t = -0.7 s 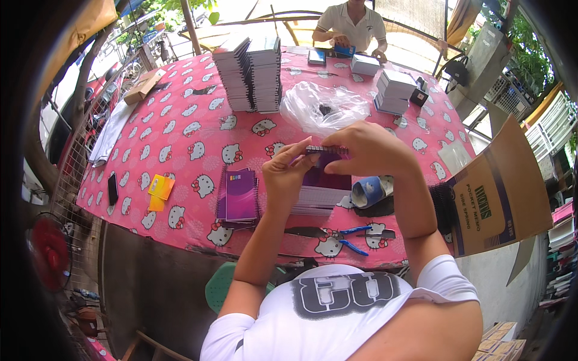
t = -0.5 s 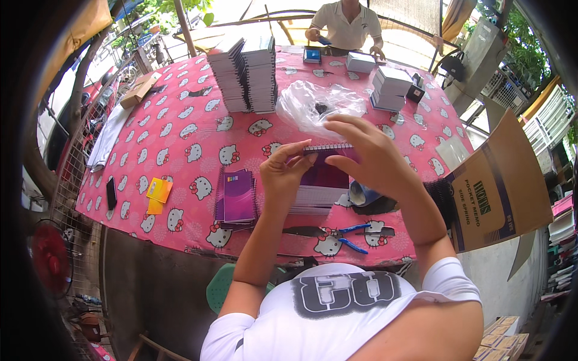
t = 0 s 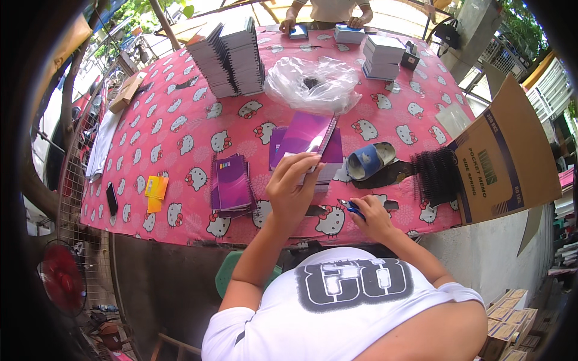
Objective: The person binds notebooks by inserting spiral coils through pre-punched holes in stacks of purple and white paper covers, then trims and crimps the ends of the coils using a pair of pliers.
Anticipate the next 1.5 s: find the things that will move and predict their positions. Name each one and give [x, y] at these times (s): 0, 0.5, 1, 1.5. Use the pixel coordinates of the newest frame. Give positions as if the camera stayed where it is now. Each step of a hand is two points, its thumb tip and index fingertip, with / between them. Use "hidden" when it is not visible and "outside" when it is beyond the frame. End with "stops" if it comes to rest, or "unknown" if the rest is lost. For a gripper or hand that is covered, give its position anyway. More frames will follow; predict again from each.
purple spiral-bound notebook: [307, 138] [308, 142] [273, 143] [230, 177]
blue-handled pliers: [351, 208] [342, 178] [321, 197] [340, 217]
left hand: [318, 163]/[312, 154] [316, 168]/[312, 161] [254, 169]/[247, 176] [222, 164]/[212, 163]
right hand: [351, 218]/[353, 200] [340, 195]/[347, 165] [325, 210]/[321, 195] [401, 170]/[411, 167]

